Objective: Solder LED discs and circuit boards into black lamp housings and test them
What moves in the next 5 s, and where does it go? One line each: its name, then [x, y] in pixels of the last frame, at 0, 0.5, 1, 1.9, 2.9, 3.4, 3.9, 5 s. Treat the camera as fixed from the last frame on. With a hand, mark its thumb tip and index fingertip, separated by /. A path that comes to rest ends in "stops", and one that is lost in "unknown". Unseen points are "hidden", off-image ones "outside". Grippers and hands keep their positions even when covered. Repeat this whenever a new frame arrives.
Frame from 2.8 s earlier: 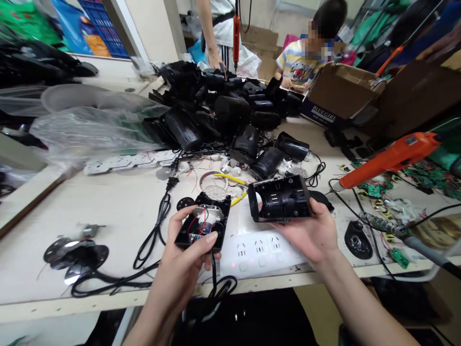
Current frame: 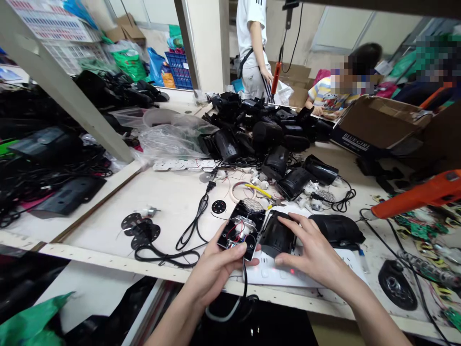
black lamp housing with electronics and cord: [241, 232] [242, 226] [269, 233] [264, 244] [268, 244] [271, 242] [271, 243] [287, 325]
black housing cover with bracket: [278, 235] [278, 234] [304, 219] [280, 226] [273, 232] [275, 232] [274, 234] [288, 312]
left hand: [251, 244]/[240, 215] [228, 215]/[247, 216] [257, 222]/[268, 217] [254, 227]/[264, 222] [254, 228]/[273, 226] [256, 227]/[275, 225] [256, 227]/[274, 224] [288, 332]/[290, 300]
right hand: [276, 255]/[278, 219] [279, 253]/[278, 218] [316, 237]/[308, 197] [288, 252]/[288, 210] [279, 268]/[277, 215] [281, 265]/[280, 213] [281, 270]/[279, 217] [295, 274]/[294, 282]

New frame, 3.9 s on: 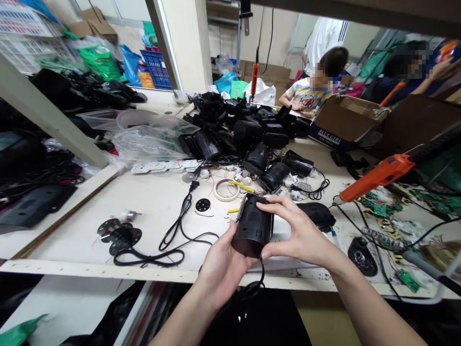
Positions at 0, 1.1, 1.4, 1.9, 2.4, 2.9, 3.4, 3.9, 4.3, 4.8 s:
black lamp housing with electronics and cord: [250, 233] [263, 301] [288, 311] [284, 265] [234, 225] outside [324, 335] [323, 334] [324, 335] [324, 339]
black housing cover with bracket: [254, 224] [267, 291] [291, 301] [286, 254] [237, 215] outside [327, 333] [325, 333] [326, 334] [327, 337]
left hand: [236, 219]/[254, 215] [264, 306]/[268, 280] [297, 318]/[294, 299] [292, 274]/[283, 259] [234, 231]/[234, 208] [340, 324]/outside [329, 304]/[338, 332] [325, 302]/[332, 327] [325, 303]/[332, 329] [322, 307]/[333, 324]
right hand: [258, 255]/[257, 207] [270, 255]/[270, 264] [297, 268]/[294, 278] [285, 338]/[269, 303] [293, 323]/[279, 321] [352, 256]/[352, 251] [334, 245]/[323, 246] [327, 242]/[318, 241] [326, 243]/[323, 239] [329, 242]/[323, 244]

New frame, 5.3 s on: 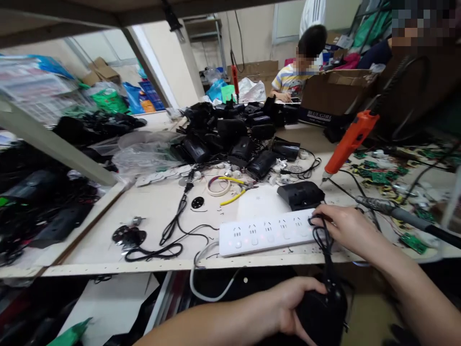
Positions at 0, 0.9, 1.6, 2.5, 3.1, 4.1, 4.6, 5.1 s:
black lamp housing with electronics and cord: [322, 312] [300, 305] [307, 312] [258, 204] [272, 217] [260, 209] [252, 204] [255, 205]
black housing cover with bracket: [325, 309] [304, 305] [309, 310] [259, 201] [274, 214] [261, 207] [253, 202] [256, 203]
orange electric screwdriver: [352, 141] [352, 141] [352, 141] [352, 141] [352, 141] [343, 139] [302, 126] [330, 125]
left hand: [319, 294]/[330, 303] [306, 280]/[310, 298] [306, 281]/[309, 306] [260, 205]/[254, 195] [271, 213]/[271, 199] [252, 202]/[256, 195] [246, 203]/[252, 190] [249, 203]/[255, 189]
right hand: [315, 216]/[313, 218] [331, 222]/[326, 218] [330, 242]/[317, 236] [284, 192]/[275, 182] [311, 195]/[299, 196] [322, 152]/[336, 144] [339, 105]/[282, 120] [411, 96]/[295, 114]

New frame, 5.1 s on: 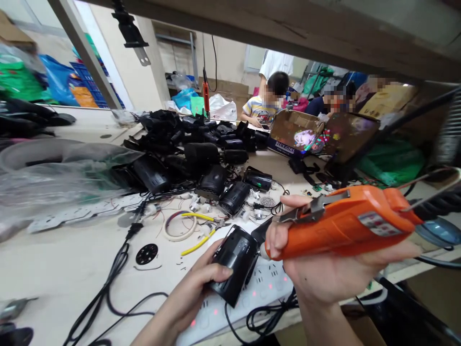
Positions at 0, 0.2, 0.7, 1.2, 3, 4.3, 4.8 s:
black lamp housing with electronics and cord: [233, 265] [234, 266] [236, 266] [236, 274] [233, 264] [227, 256] [232, 263]
black housing cover with bracket: [235, 262] [235, 263] [238, 263] [238, 271] [236, 258] [229, 252] [233, 259]
orange electric screwdriver: [339, 224] [334, 232] [336, 241] [362, 240] hidden [351, 296] [359, 308]
left hand: [228, 270]/[232, 237] [229, 270]/[235, 237] [232, 273]/[236, 235] [234, 281]/[245, 247] [242, 307]/[241, 233] [228, 276]/[228, 229] [233, 286]/[235, 237]
right hand: [436, 245]/[300, 200] [426, 261]/[282, 215] [419, 281]/[282, 237] outside/[293, 224] unknown

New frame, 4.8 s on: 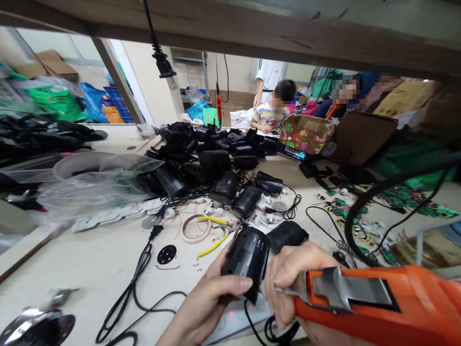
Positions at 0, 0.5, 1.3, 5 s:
black lamp housing with electronics and cord: [246, 262] [248, 258] [248, 300] hidden
black housing cover with bracket: [248, 259] [249, 254] [250, 296] hidden
orange electric screwdriver: [375, 304] [367, 260] [328, 202] [328, 202]
black cylindrical lamp: [171, 181] [171, 181] [171, 181] [163, 175]
left hand: [249, 284]/[248, 238] [246, 272]/[247, 238] [249, 284]/[242, 263] [182, 176]/[152, 176]
right hand: [324, 285]/[283, 285] [451, 282]/[308, 247] [317, 280]/[301, 269] unknown

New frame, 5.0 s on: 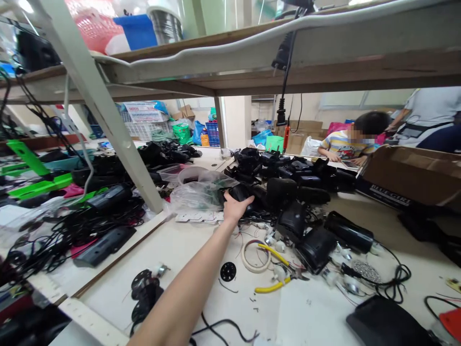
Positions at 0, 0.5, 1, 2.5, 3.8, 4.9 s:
black cylindrical lamp: [238, 193] [233, 190] [237, 197] [243, 207] stops
black cylindrical lamp: [292, 220] [292, 220] [292, 220] [221, 284] [295, 289] [253, 318]
left hand: [253, 197]/[229, 191] [246, 196]/[232, 191] [244, 198]/[231, 196] [218, 247]/[251, 282] [270, 296]/[251, 240] [245, 308]/[273, 343]

